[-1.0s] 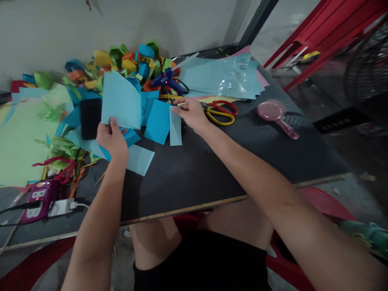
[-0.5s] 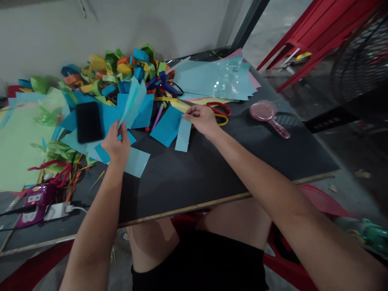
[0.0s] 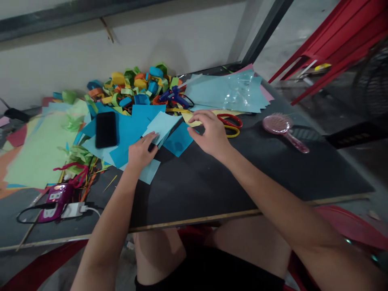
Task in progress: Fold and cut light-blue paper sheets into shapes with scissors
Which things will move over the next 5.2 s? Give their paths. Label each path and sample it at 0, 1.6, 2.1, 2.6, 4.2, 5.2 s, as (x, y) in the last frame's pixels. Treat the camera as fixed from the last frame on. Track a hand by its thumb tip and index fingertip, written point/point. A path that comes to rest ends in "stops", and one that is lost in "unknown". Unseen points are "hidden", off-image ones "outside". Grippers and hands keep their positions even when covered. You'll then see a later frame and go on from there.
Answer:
light-blue paper squares: (161, 128) (160, 127) (163, 127) (161, 129) (187, 132) hidden
dark-blue paper sheets: (145, 117) (145, 117) (145, 117) (145, 117) (151, 119) (89, 53)
left hand: (155, 145)/(157, 136) (157, 144)/(159, 138) (157, 144)/(161, 139) (157, 144)/(161, 138) (158, 132)/(160, 122) (77, 77)/(93, 91)

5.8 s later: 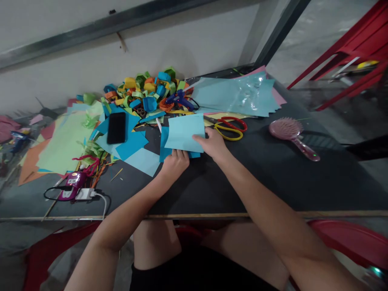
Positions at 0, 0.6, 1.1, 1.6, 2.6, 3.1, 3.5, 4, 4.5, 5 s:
light-blue paper squares: (186, 133) (185, 144) (182, 144) (186, 155) (183, 153) (183, 152) (183, 138) (197, 133) (184, 134) (178, 149)
dark-blue paper sheets: (165, 145) (174, 163) (170, 165) (174, 177) (168, 173) (168, 170) (160, 147) (186, 131) (182, 122) (176, 143)
dark-blue paper sheet: (132, 123) (132, 123) (132, 123) (132, 123) (132, 123) (125, 110) (117, 94) (180, 119) (194, 115) (175, 140)
black smartphone: (116, 128) (116, 128) (117, 126) (124, 125) (147, 120) stops
left hand: (181, 153)/(182, 156) (162, 136)/(157, 136) (129, 130)/(113, 129) unknown
right hand: (193, 135)/(195, 136) (190, 146)/(193, 144) (189, 147)/(189, 143) (192, 157)/(193, 151) (190, 156)/(198, 149) (190, 155)/(193, 150) (190, 142)/(192, 141) (194, 134)/(196, 132) (192, 130)/(197, 116) (184, 144)/(180, 137)

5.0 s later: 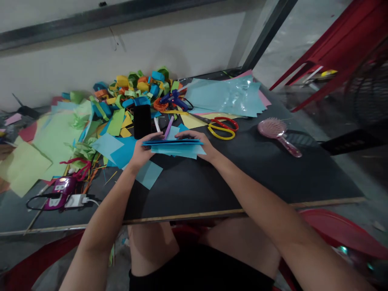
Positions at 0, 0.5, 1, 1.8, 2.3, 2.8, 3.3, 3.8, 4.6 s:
light-blue paper squares: (176, 150) (174, 144) (172, 145) (172, 136) (110, 126) (112, 130) (114, 134) stops
small light-blue paper strip: hidden hidden hidden hidden (155, 144) (155, 144) (151, 135) (147, 125) (168, 143)
small dark-blue paper rectangle: hidden hidden hidden hidden (162, 128) (158, 126) (157, 125) (157, 125) (172, 131)
dark-blue paper sheets: (174, 143) (173, 139) (170, 138) (175, 114) (101, 115) (99, 127) (97, 140) (97, 140) hidden
dark-blue paper sheet: (174, 141) (174, 134) (174, 129) (186, 112) (105, 109) hidden hidden hidden hidden
left hand: (163, 147)/(163, 135) (168, 148)/(165, 147) (164, 145)/(163, 146) (166, 144)/(162, 140) (106, 134)/(101, 129) unknown
right hand: (182, 145)/(177, 138) (178, 146)/(178, 132) (179, 143)/(178, 137) (183, 138)/(181, 135) (187, 133)/(186, 129) (170, 153)/(162, 137) (172, 149)/(166, 141) (175, 146)/(174, 128) (185, 131)/(185, 134)

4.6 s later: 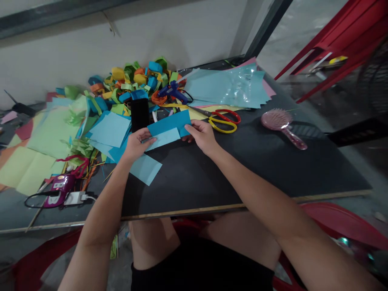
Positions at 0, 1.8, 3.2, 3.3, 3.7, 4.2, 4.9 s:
small light-blue paper strip: (164, 138) (157, 134) (149, 134) (149, 134) (142, 133) (123, 145) (100, 145)
small dark-blue paper rectangle: (170, 125) (168, 144) (167, 143) (167, 143) (164, 137) (164, 132) (155, 122)
large light-blue paper sheet: (219, 87) hidden hidden hidden (265, 60) (204, 117) (158, 160)
left hand: (157, 140)/(155, 133) (155, 134)/(153, 127) (150, 132)/(150, 127) (150, 132)/(150, 128) (147, 131)/(147, 125) (143, 131)/(137, 120) (131, 128)/(128, 123)

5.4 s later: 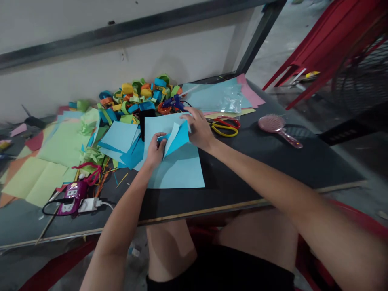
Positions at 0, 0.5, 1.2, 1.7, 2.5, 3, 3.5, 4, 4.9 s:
small light-blue paper strip: (172, 136) (166, 134) (172, 146) (185, 153) (184, 150) (135, 133) hidden hidden hidden
small dark-blue paper rectangle: (179, 138) (176, 135) (183, 147) (191, 163) (189, 162) (187, 141) (191, 159) (181, 144) (175, 124)
large light-blue paper sheet: (175, 158) (173, 153) (188, 139) (206, 180) (207, 197) (181, 169) (215, 195) (208, 166) (216, 124)
left hand: (167, 137)/(166, 135) (159, 135)/(157, 134) (167, 141)/(163, 135) (179, 149)/(175, 147) (177, 147)/(172, 137) (140, 136)/(130, 129) (174, 150)/(173, 141) (169, 141)/(161, 148) (149, 131)/(150, 130)
right hand: (182, 127)/(178, 119) (190, 142)/(194, 147) (205, 134)/(211, 137) (207, 147)/(214, 150) (197, 161)/(203, 157) (195, 149)/(194, 149) (198, 155)/(200, 154) (230, 152)/(222, 147) (254, 110)/(259, 107)

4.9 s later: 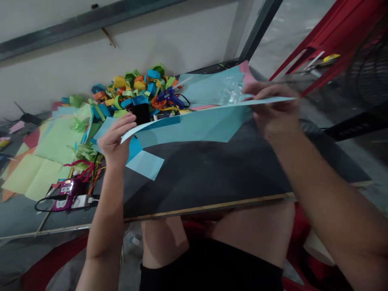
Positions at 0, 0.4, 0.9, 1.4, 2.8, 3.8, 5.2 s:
small dark-blue paper rectangle: (162, 122) (159, 210) (161, 202) (163, 196) hidden hidden (156, 163)
large light-blue paper sheet: (203, 123) (186, 173) (185, 181) (178, 159) (186, 166) (189, 159) (183, 149)
white marker with red cap: (155, 116) (155, 116) (155, 116) (155, 116) (155, 136) (213, 101) (213, 101)
purple marker: (168, 123) (168, 123) (168, 123) (168, 123) (162, 136) (218, 97) (218, 97)
left hand: (134, 130)/(136, 129) (138, 191)/(149, 195) (131, 184)/(138, 185) (139, 180)/(152, 182) (141, 184)/(153, 182) (146, 181)/(151, 178) (143, 159)/(138, 156)
right hand: (244, 108)/(251, 103) (240, 169)/(230, 165) (218, 152)/(200, 154) (217, 166)/(206, 151) (163, 128)/(163, 131) (233, 161)/(216, 147) (216, 140)/(217, 137)

